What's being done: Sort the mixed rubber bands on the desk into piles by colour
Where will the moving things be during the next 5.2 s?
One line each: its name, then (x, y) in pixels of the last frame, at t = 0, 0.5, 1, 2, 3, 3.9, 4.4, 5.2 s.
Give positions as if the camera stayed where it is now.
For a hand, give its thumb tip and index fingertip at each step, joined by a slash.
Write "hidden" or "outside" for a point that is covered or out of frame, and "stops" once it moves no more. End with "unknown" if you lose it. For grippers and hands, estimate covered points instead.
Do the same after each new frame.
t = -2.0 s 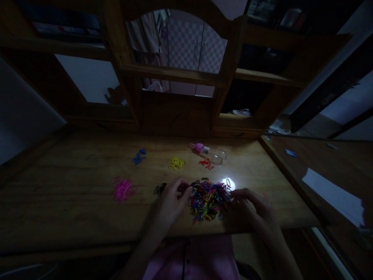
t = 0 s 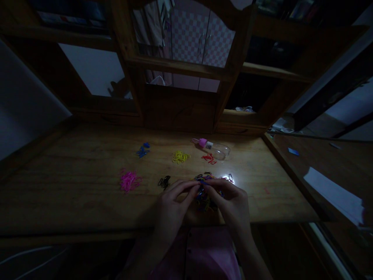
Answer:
black rubber band: (200, 184) (173, 177) (168, 179) hidden hidden hidden hidden hidden
red rubber band: (203, 183) (213, 159) (205, 152) hidden hidden hidden hidden hidden
blue rubber band: hidden hidden hidden hidden hidden (200, 192) (200, 191) (194, 184)
left hand: (198, 188)/(200, 185) (169, 185)/(175, 181) (160, 189)/(171, 184) (180, 191)/(186, 187) (199, 199)/(200, 195) (197, 195)/(198, 192) (200, 195)/(203, 194) (194, 187)/(194, 185)
right hand: (207, 186)/(206, 183) (217, 160)/(216, 159) (207, 150)/(204, 149) (223, 148)/(218, 147) (239, 196)/(234, 194) (239, 197)/(234, 194) (240, 198)/(236, 195) (231, 194)/(227, 190)

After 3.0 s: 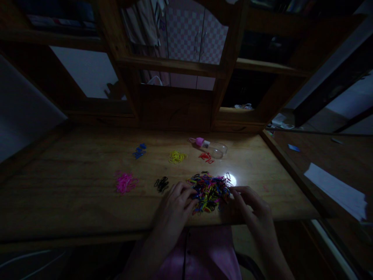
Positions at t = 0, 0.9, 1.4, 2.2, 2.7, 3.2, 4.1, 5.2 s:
blue rubber band: hidden (197, 192) (197, 191) (189, 184) (132, 151) (136, 152) hidden hidden
left hand: (195, 199)/(197, 195) (194, 195)/(195, 192) (197, 195)/(200, 194) (190, 188)/(190, 185) (134, 153)/(133, 153) (137, 153)/(135, 153) (193, 193)/(197, 185) (188, 196)/(193, 192)
right hand: (236, 195)/(232, 193) (236, 196)/(231, 193) (237, 197)/(233, 194) (228, 194)/(223, 189) (232, 193)/(229, 189) (242, 195)/(238, 190) (238, 191)/(237, 186) (230, 175)/(232, 175)

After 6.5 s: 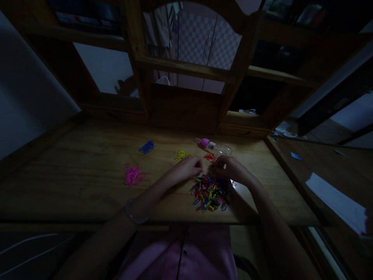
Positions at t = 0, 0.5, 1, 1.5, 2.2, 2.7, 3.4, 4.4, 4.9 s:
small bunch of black rubber bands: (210, 169) (195, 174) (162, 179) hidden hidden hidden hidden hidden hidden
pink rubber band: hidden hidden hidden hidden hidden hidden (222, 173) (132, 170) hidden
left hand: (203, 169)/(203, 170) (192, 177)/(201, 174) (156, 173)/(168, 168) (157, 176)/(160, 167) (162, 177)/(168, 170) (158, 181)/(165, 173) (160, 180)/(168, 177) (164, 198)/(160, 205) unknown
right hand: (216, 168)/(216, 168) (200, 176)/(197, 175) (221, 165)/(217, 165) (200, 167)/(201, 168) (238, 182)/(236, 181) (234, 176)/(230, 176) (225, 173)/(224, 172) (137, 173)/(136, 170) (182, 152)/(177, 155)

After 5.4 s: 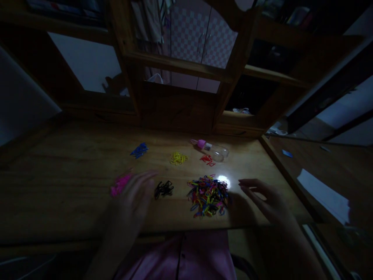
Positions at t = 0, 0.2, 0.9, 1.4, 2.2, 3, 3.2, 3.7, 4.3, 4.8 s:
blue rubber band: hidden hidden hidden hidden (215, 185) (202, 188) (201, 188) (201, 216) (159, 177) hidden
yellow rubber band: hidden hidden hidden hidden (217, 183) (216, 181) (217, 178) (190, 178) hidden hidden
left hand: (163, 181)/(167, 174) (203, 199)/(210, 192) (201, 202)/(209, 195) (188, 199)/(193, 197) (214, 189)/(212, 179) (203, 189)/(206, 185) (202, 189)/(204, 186) (198, 217)/(201, 215) (159, 177)/(157, 173) (165, 153)/(166, 153)
right hand: (245, 189)/(241, 184) (233, 198)/(227, 189) (232, 189)/(227, 185) (226, 184)/(225, 186) (219, 187)/(218, 187) (218, 184)/(217, 182) (219, 181)/(218, 179) (195, 180)/(193, 178) (202, 170)/(196, 171) (247, 181)/(243, 182)

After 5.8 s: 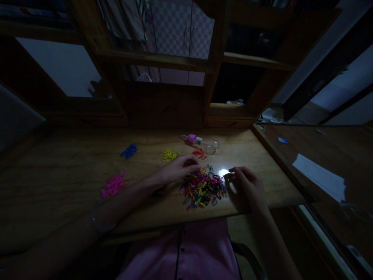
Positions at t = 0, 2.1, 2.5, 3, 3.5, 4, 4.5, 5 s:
left hand: (202, 167)/(201, 168) (196, 164)/(200, 167) (194, 167)/(200, 166) (187, 185)/(187, 185) (181, 190)/(179, 190) (180, 195)/(178, 196) (179, 198)/(177, 199) (180, 197)/(177, 200)
right hand: (236, 170)/(231, 172) (229, 171)/(226, 172) (221, 169)/(217, 165) (218, 170)/(213, 169) (223, 171)/(222, 169) (223, 172)/(214, 168) (220, 173)/(218, 172) (223, 170)/(218, 171)

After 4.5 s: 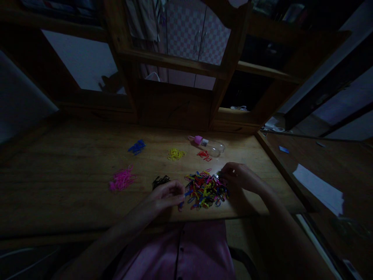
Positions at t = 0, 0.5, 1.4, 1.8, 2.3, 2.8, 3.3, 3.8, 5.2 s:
small bunch of blue rubber bands: hidden (223, 171) (221, 170) (213, 175) (189, 177) (178, 182) (132, 145) (137, 144) (145, 146)
left hand: (187, 195)/(184, 197) (188, 195)/(184, 198) (186, 199)/(185, 200) (187, 189)/(188, 187) (189, 187)/(188, 183) (181, 180)/(179, 177) (133, 145)/(133, 145) (145, 144)/(146, 144) (200, 192)/(200, 195)
right hand: (224, 176)/(222, 175) (228, 173)/(223, 173) (228, 174)/(222, 169) (221, 178)/(216, 173) (199, 190)/(189, 182) (193, 185)/(184, 174) (229, 173)/(223, 167) (248, 181)/(244, 176) (245, 181)/(240, 180)

